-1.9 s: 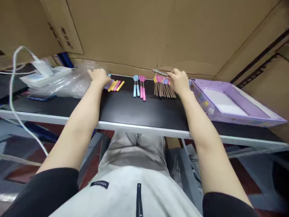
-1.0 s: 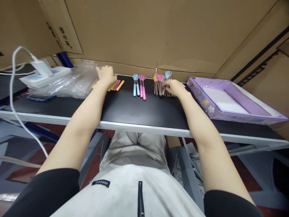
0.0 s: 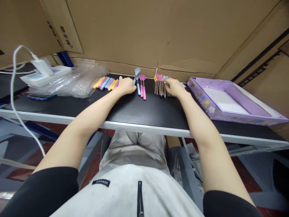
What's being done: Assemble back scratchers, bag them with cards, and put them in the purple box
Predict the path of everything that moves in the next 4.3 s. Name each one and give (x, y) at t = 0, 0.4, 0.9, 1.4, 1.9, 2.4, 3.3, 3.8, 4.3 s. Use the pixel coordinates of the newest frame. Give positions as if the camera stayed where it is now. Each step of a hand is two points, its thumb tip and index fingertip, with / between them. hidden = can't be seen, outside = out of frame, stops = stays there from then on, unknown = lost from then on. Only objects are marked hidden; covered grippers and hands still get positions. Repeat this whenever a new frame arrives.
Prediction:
blue-claw back scratcher: (136, 75) (163, 72) (165, 79) (165, 78) (165, 77) (160, 77) (169, 78) (167, 80) (167, 84)
blue handle grip: (134, 83) (147, 82) (147, 84) (148, 80) (148, 79) (141, 76) (110, 79) hidden hidden
left hand: (134, 87)/(133, 88) (142, 87)/(143, 86) (145, 86)/(146, 86) (146, 82)/(145, 84) (145, 81)/(144, 82) (140, 77)/(136, 79) (121, 79)/(106, 76) (119, 80)/(110, 73) (139, 86)/(135, 88)
right hand: (165, 85)/(159, 81) (157, 83)/(151, 75) (151, 83)/(146, 83) (153, 79)/(149, 81) (155, 78)/(152, 80) (160, 76)/(157, 78) (171, 79)/(168, 79) (170, 83)/(163, 81) (169, 87)/(163, 84)

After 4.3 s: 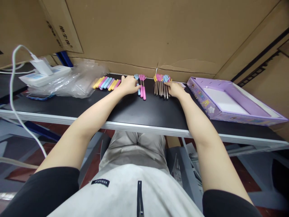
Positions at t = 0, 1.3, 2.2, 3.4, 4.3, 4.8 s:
blue-claw back scratcher: (137, 80) (168, 80) (177, 69) (165, 81) stops
blue handle grip: (139, 90) (148, 84) (112, 69) hidden hidden hidden
left hand: (139, 86)/(135, 88) (145, 87)/(145, 88) (113, 70)/(110, 74) (118, 80)/(112, 74) (125, 84)/(123, 80) (130, 83)/(129, 82)
right hand: (168, 87)/(163, 84) (151, 83)/(148, 84) (180, 69)/(179, 74) (166, 86)/(163, 84) (167, 87)/(161, 83) (165, 85)/(165, 83)

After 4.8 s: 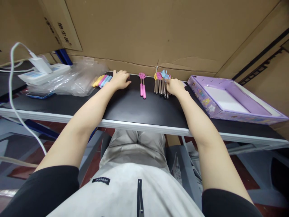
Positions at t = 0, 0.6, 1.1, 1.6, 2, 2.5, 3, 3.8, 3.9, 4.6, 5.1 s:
pink-claw back scratcher: (141, 80) (140, 79) (139, 79) (137, 78) (136, 66) (159, 69) (162, 69) (157, 76) (157, 77) (155, 81) (155, 81)
pink-claw back scratcher: (143, 80) (143, 80) (141, 79) (139, 79) (137, 83) (137, 83) (137, 83) (137, 83) (137, 83) (136, 82) (140, 71)
pink handle grip: (141, 90) (139, 86) (136, 85) (134, 83) (132, 74) (144, 79) (146, 76) (112, 77) (112, 78) hidden hidden
pink handle grip: (144, 92) (140, 91) (135, 92) (134, 92) (135, 94) (135, 94) (135, 94) (135, 94) (135, 94) (133, 96) (134, 79)
bunch of metal back scratchers: (162, 84) (162, 83) (153, 84) (150, 83) (149, 84) stops
left hand: (130, 82)/(129, 80) (142, 92)/(137, 93) (138, 90)/(134, 95) (135, 87)/(131, 92) (132, 77)/(127, 78) (141, 83)/(138, 86) (143, 79)/(136, 84) (120, 80)/(109, 80) (122, 79)/(109, 79) (135, 95)/(132, 98) (134, 84)/(130, 85)
right hand: (166, 83)/(165, 82) (157, 85)/(162, 82) (149, 86)/(155, 81) (145, 85)/(151, 80) (146, 80)/(147, 72) (150, 77)/(147, 72) (154, 72)/(151, 73) (159, 80)/(153, 79) (157, 81)/(152, 80) (155, 84)/(148, 81) (155, 82)/(152, 74)

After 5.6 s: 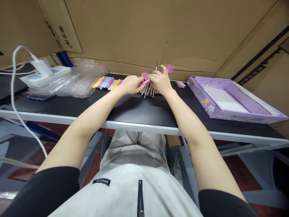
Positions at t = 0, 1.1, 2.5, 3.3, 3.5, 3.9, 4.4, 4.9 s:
pink-claw back scratcher: (162, 73) (162, 71) (154, 81) (153, 83) (149, 82) (140, 83) (139, 85) (135, 82)
pink handle grip: (145, 83) (143, 78) hidden hidden hidden hidden hidden hidden
bunch of metal back scratchers: (149, 87) (149, 87) (148, 85) (148, 85) (145, 85) (138, 84) stops
left hand: (144, 85)/(141, 86) (141, 80)/(133, 84) (127, 81)/(123, 81) (147, 90)/(145, 83) (146, 89)/(143, 82) (140, 88)/(136, 81) (140, 88)/(137, 81) (136, 84)/(136, 82)
right hand: (149, 78)/(145, 79) (156, 73)/(151, 75) (153, 85)/(144, 83) (151, 83)/(151, 84) (147, 83)/(147, 85) (143, 83)/(142, 82) (143, 87)/(141, 88) (140, 89)/(139, 83)

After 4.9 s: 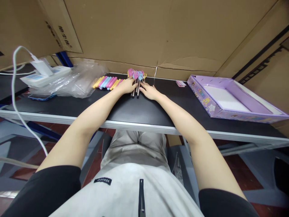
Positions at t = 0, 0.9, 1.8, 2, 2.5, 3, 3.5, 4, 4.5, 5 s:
pink-claw back scratcher: (135, 81) (135, 81) (138, 76) (140, 71) (152, 73) (162, 71) (161, 71) (164, 72) (165, 72) (168, 70)
pink handle grip: hidden hidden hidden hidden hidden hidden (116, 79) (134, 78) (138, 80) (139, 75)
left hand: (136, 84)/(136, 82) (136, 84)/(136, 80) (137, 82)/(137, 84) (137, 79)/(136, 80) (142, 80)/(142, 79) (122, 78)/(115, 74) (121, 79)/(112, 78) (133, 80)/(131, 78) (139, 84)/(134, 82) (141, 78)/(135, 77)
right hand: (140, 88)/(139, 83) (139, 88)/(138, 82) (140, 88)/(138, 83) (141, 87)/(139, 80) (139, 72)/(141, 81) (152, 63)/(154, 73) (152, 65)/(154, 75) (155, 64)/(157, 73) (160, 63)/(160, 73) (160, 61)/(163, 72)

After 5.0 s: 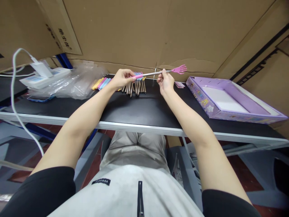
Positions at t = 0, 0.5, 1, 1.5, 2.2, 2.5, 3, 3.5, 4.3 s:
pink-claw back scratcher: (167, 72) (165, 72) (163, 70) (163, 70) (162, 71) (168, 71) (157, 86) stops
pink handle grip: (138, 77) (141, 78) (145, 78) (144, 78) (144, 80) (155, 91) (158, 99) stops
left hand: (140, 80)/(134, 79) (143, 81)/(137, 80) (149, 79)/(140, 80) (148, 79)/(140, 81) (147, 81)/(140, 84) (143, 86)/(141, 89) (141, 87)/(138, 90) (133, 81)/(133, 83) (134, 87)/(136, 85)
right hand: (158, 62)/(161, 73) (153, 62)/(156, 74) (148, 63)/(151, 75) (152, 61)/(159, 73) (152, 61)/(158, 75) (161, 67)/(164, 76) (157, 84)/(157, 86) (164, 86)/(164, 86) (159, 84)/(161, 87)

